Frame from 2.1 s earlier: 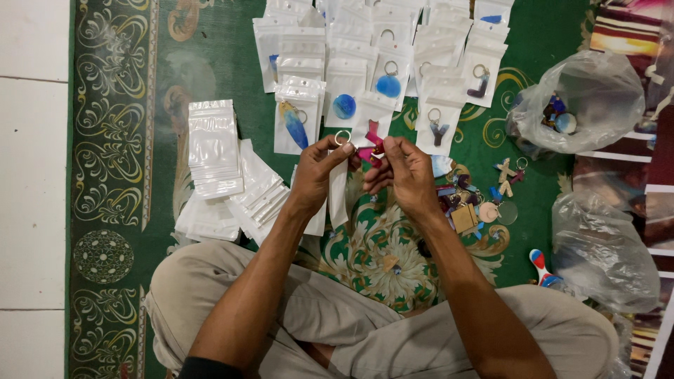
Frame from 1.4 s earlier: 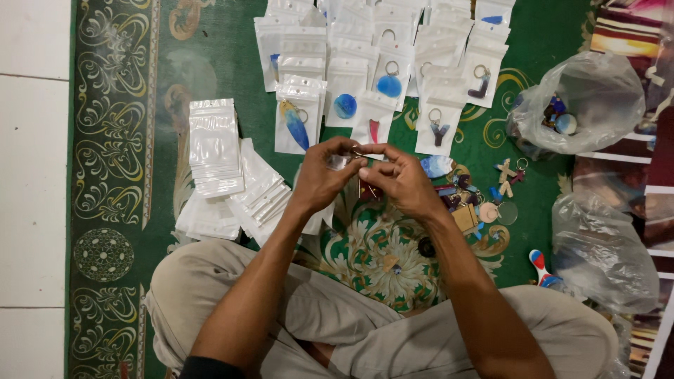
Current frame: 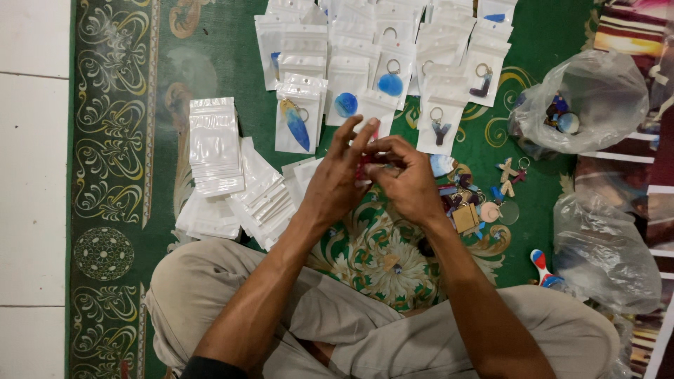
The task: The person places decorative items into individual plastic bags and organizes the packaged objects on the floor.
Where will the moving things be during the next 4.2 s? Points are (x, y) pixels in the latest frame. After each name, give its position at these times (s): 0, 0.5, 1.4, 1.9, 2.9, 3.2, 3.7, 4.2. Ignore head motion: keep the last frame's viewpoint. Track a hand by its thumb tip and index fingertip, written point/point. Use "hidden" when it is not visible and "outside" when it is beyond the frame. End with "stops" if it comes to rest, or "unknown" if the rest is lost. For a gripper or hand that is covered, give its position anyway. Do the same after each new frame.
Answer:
red letter N keychain: (365, 165) (378, 156) (364, 163) (357, 163) (354, 170) (359, 151) (349, 149) (344, 147)
white zip pouch with clear front: (356, 168) (361, 155) (364, 160) (361, 159) (366, 163) (367, 147) (357, 149) (352, 147)
left hand: (372, 171)/(374, 119) (380, 185)/(361, 125) (376, 180)/(371, 135) (373, 179)/(365, 133) (382, 188)/(370, 132) (368, 153)/(353, 129) (368, 152)/(359, 141) (364, 146)/(354, 144)
right hand: (364, 165)/(364, 147) (381, 153)/(393, 133) (377, 157)/(391, 118) (386, 146)/(383, 138) (380, 156)/(382, 147) (396, 138)/(402, 133) (384, 145)/(390, 137) (384, 150)/(380, 145)

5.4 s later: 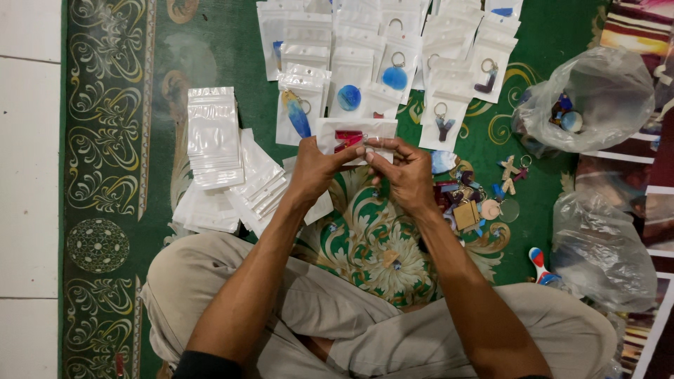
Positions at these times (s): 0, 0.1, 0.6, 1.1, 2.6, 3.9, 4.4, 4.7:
red letter N keychain: (349, 142) (350, 143) (344, 147) (345, 145) (370, 180) (369, 193) (367, 177) (426, 136)
white zip pouch with clear front: (356, 141) (357, 142) (359, 145) (360, 143) (369, 165) (369, 178) (367, 163) (433, 124)
left hand: (371, 147)/(358, 141) (374, 145)/(363, 141) (374, 147)/(365, 144) (371, 149)/(362, 142) (354, 140)/(366, 142) (367, 148)/(362, 178) (363, 132)/(349, 169) (363, 131)/(366, 136)
right hand: (365, 155)/(368, 140) (366, 157)/(366, 139) (358, 161)/(360, 138) (360, 153)/(369, 135) (386, 134)/(385, 150) (376, 153)/(385, 162) (382, 140)/(383, 147) (443, 113)/(450, 112)

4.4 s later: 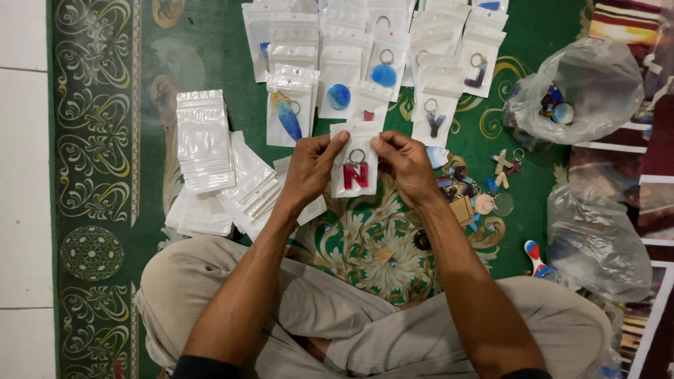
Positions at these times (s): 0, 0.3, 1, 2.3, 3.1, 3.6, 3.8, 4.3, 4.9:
red letter N keychain: (356, 175) (414, 132) (482, 90) stops
white zip pouch with clear front: (355, 161) (420, 120) (486, 76) (481, 75) stops
white zip pouch with hang hole: (302, 196) (302, 196) (302, 196) (300, 191) (365, 182) (410, 116) (403, 117) (378, 129) (396, 137)
left hand: (352, 131)/(339, 168) (352, 129)/(356, 134) (388, 175)/(382, 166) (293, 176)/(279, 160) (376, 152)/(382, 133) (397, 137)/(391, 134) (392, 136)/(394, 136) (372, 147)/(371, 146) (387, 153)/(378, 163)
right hand: (371, 137)/(373, 144) (432, 108)/(439, 107) (503, 64)/(499, 64) (296, 197)/(319, 175) (390, 159)/(385, 158) (389, 147)/(390, 144) (387, 143)/(389, 143) (396, 152)/(395, 158) (408, 146)/(400, 130)

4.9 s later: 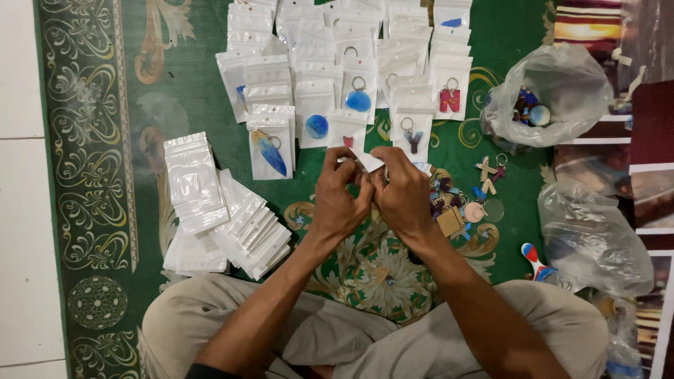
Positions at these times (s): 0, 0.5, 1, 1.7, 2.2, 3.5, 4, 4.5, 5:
white zip pouch with hang hole: (366, 162) (348, 161) (339, 174) (340, 176) (305, 161) (333, 176) (338, 176) (296, 162) (310, 170)
left hand: (363, 177)/(355, 187) (361, 157)/(341, 142) (357, 164)/(335, 139) (355, 161)/(337, 141) (307, 140)/(287, 128) (350, 163)/(347, 161) (363, 170)/(350, 167) (310, 140)/(316, 148) (322, 139)/(333, 162)
right hand: (383, 167)/(372, 154) (365, 166)/(362, 175) (360, 180)/(354, 181) (350, 178)/(355, 187) (322, 221)/(319, 187) (328, 217)/(343, 217) (344, 220)/(352, 222) (337, 191)/(333, 180) (340, 188)/(338, 186)

